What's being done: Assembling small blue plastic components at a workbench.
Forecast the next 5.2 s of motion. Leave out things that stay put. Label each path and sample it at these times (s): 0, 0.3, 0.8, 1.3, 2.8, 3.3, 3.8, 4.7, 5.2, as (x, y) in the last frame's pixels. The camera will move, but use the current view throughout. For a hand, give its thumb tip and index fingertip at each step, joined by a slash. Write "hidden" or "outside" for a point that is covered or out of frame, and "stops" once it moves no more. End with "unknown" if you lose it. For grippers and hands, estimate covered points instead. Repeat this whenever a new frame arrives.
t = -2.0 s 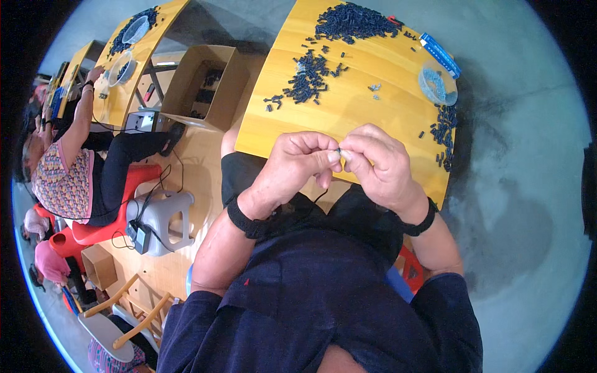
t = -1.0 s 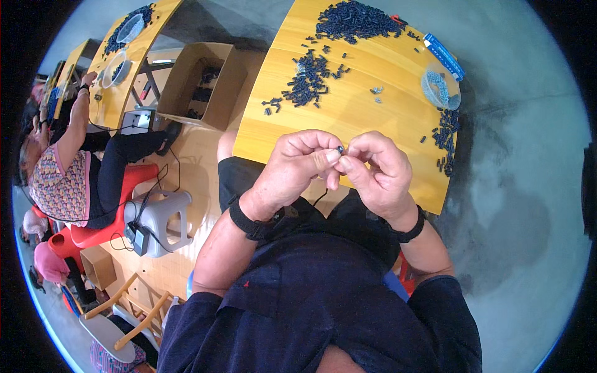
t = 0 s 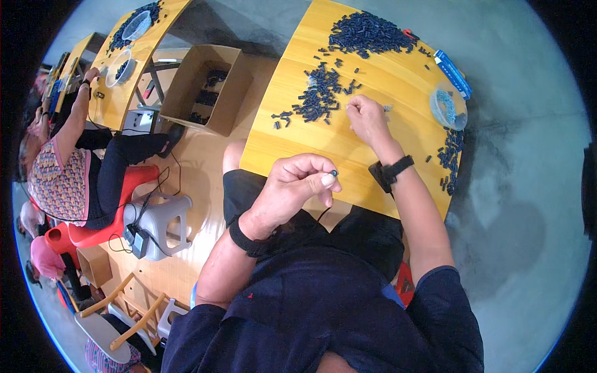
small dark blue plastic piece: (334, 173) (333, 165) (336, 163) (344, 162) (352, 189) (356, 183) (360, 176) (372, 200) (376, 194)
small dark blue plastic cap: hidden hidden hidden hidden (358, 191) (362, 181) (365, 173) (374, 199) (378, 193)
left hand: (330, 176)/(336, 175) (328, 168)/(332, 168) (333, 166)/(336, 166) (340, 168)/(345, 164) (350, 193)/(353, 190) (352, 186)/(356, 186) (354, 180)/(358, 177) (371, 210)/(379, 201) (374, 202)/(381, 197)
right hand: (349, 105)/(350, 109) (340, 104)/(345, 107) (351, 108)/(352, 108) (361, 120)/(358, 124) (366, 183)/(364, 189) (360, 180)/(360, 189) (381, 160)/(366, 187) (382, 182)/(367, 208) (387, 172)/(370, 204)

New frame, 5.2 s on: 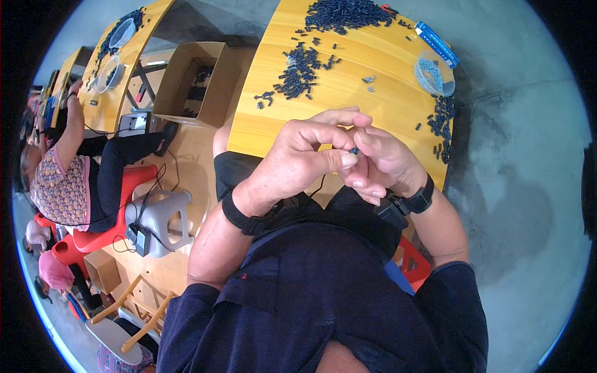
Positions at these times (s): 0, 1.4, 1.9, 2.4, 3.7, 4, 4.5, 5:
small dark blue plastic piece: hidden hidden hidden hidden (330, 94) (323, 109) (326, 137) (319, 136)
left hand: (354, 160)/(361, 154) (336, 159)/(343, 155) (334, 156)/(338, 144) (307, 130)/(307, 130) (305, 120)/(306, 116) (316, 120)/(320, 111) (322, 137)/(325, 134) (319, 153)/(321, 154)
right hand: (362, 127)/(350, 162) (338, 132)/(329, 162) (342, 129)/(337, 166) (397, 123)/(408, 126) (331, 98)/(331, 96) (328, 114)/(326, 111) (332, 138)/(325, 134) (328, 154)/(322, 150)

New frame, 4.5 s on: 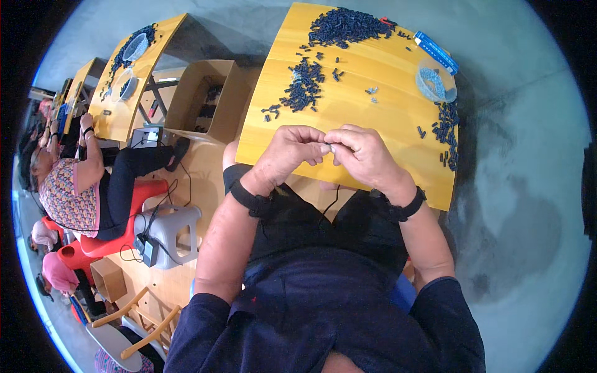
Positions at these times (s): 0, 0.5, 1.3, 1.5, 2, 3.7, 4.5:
small dark blue plastic piece: (330, 145) (324, 147) (317, 148) (315, 147) (312, 146) (332, 149) (333, 145)
left hand: (326, 146)/(329, 144) (324, 163)/(326, 165) (316, 152)/(317, 154) (315, 151)/(316, 152) (312, 149)/(313, 149) (328, 155)/(333, 149) (333, 152)/(336, 148)
right hand: (335, 146)/(329, 143) (332, 163)/(326, 160) (381, 106)/(383, 105) (374, 106)/(377, 104) (368, 102)/(372, 103) (343, 144)/(339, 141) (342, 145)/(338, 143)

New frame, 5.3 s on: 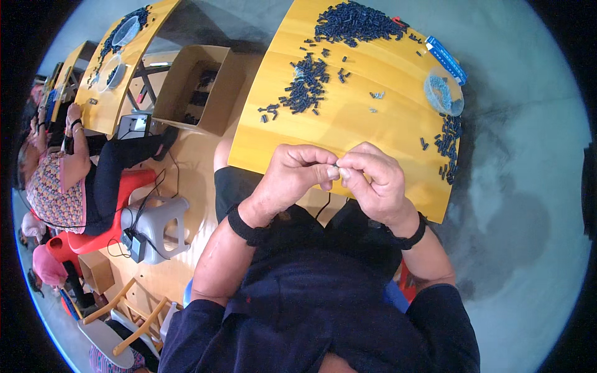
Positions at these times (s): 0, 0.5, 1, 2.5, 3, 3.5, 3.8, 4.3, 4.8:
small dark blue plastic piece: (336, 167) (330, 143) (321, 148) (334, 150) (339, 159) (340, 161) (341, 161) stops
tiny light blue plastic insert: (335, 150) (331, 143) (323, 147) (335, 150) (340, 158) (341, 159) hidden hidden hidden
small dark blue plastic cap: hidden (349, 75) (346, 74) (350, 140) (348, 157) (345, 162) (346, 162) (347, 162) (349, 158)
left hand: (336, 169)/(340, 168) (327, 150)/(330, 146) (319, 153)/(322, 149) (329, 157)/(334, 152) (333, 165)/(338, 160) (336, 168)/(340, 163) (337, 169)/(342, 164) unknown
right hand: (344, 171)/(342, 167) (356, 94)/(354, 94) (350, 77)/(349, 74) (358, 133)/(353, 132) (356, 151)/(351, 148) (356, 157)/(350, 152) (357, 158)/(349, 154) (357, 158)/(350, 156) (359, 154)/(352, 152)

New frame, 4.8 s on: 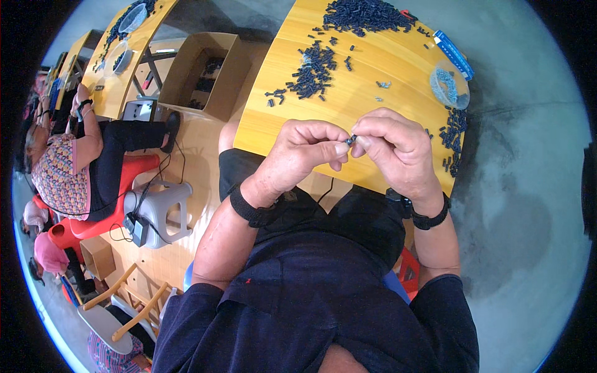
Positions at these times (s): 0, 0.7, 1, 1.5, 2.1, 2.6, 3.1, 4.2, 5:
small dark blue plastic piece: (350, 142) (353, 150) (354, 150) (355, 148) (356, 145) (361, 147) (358, 163) (383, 178) (378, 217)
small dark blue plastic cap: (354, 139) (356, 149) (356, 149) (357, 147) (358, 144) (360, 153) (361, 163) hidden hidden
left hand: (344, 147)/(348, 146) (346, 153)/(350, 154) (348, 154)/(352, 155) (350, 154)/(354, 154) (350, 148)/(354, 150) (355, 149)/(356, 151) (358, 166)/(360, 167) (382, 181)/(380, 181) (376, 225)/(380, 224)
right hand: (364, 137)/(357, 134) (367, 145)/(358, 142) (368, 147)/(360, 143) (365, 152)/(357, 148) (366, 138)/(358, 141) (371, 136)/(365, 144) (371, 151)/(366, 161) (394, 170)/(387, 178) (377, 205)/(376, 241)

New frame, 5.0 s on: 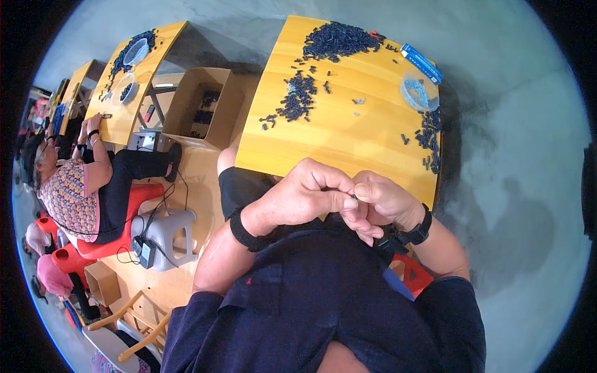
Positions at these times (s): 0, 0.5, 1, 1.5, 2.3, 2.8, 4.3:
small dark blue plastic piece: (354, 197) (352, 184) (349, 171) (344, 173) (345, 158) (345, 161) (340, 154)
left hand: (353, 202)/(357, 203) (350, 194)/(352, 197) (347, 179)/(349, 183) (345, 175)/(347, 180) (342, 159)/(346, 161) (339, 162)/(345, 167) (339, 158)/(343, 159)
right hand: (351, 186)/(357, 219) (346, 180)/(353, 211) (355, 151)/(351, 194) (344, 152)/(344, 192) (351, 146)/(351, 167) (352, 149)/(350, 159) (345, 147)/(345, 154)

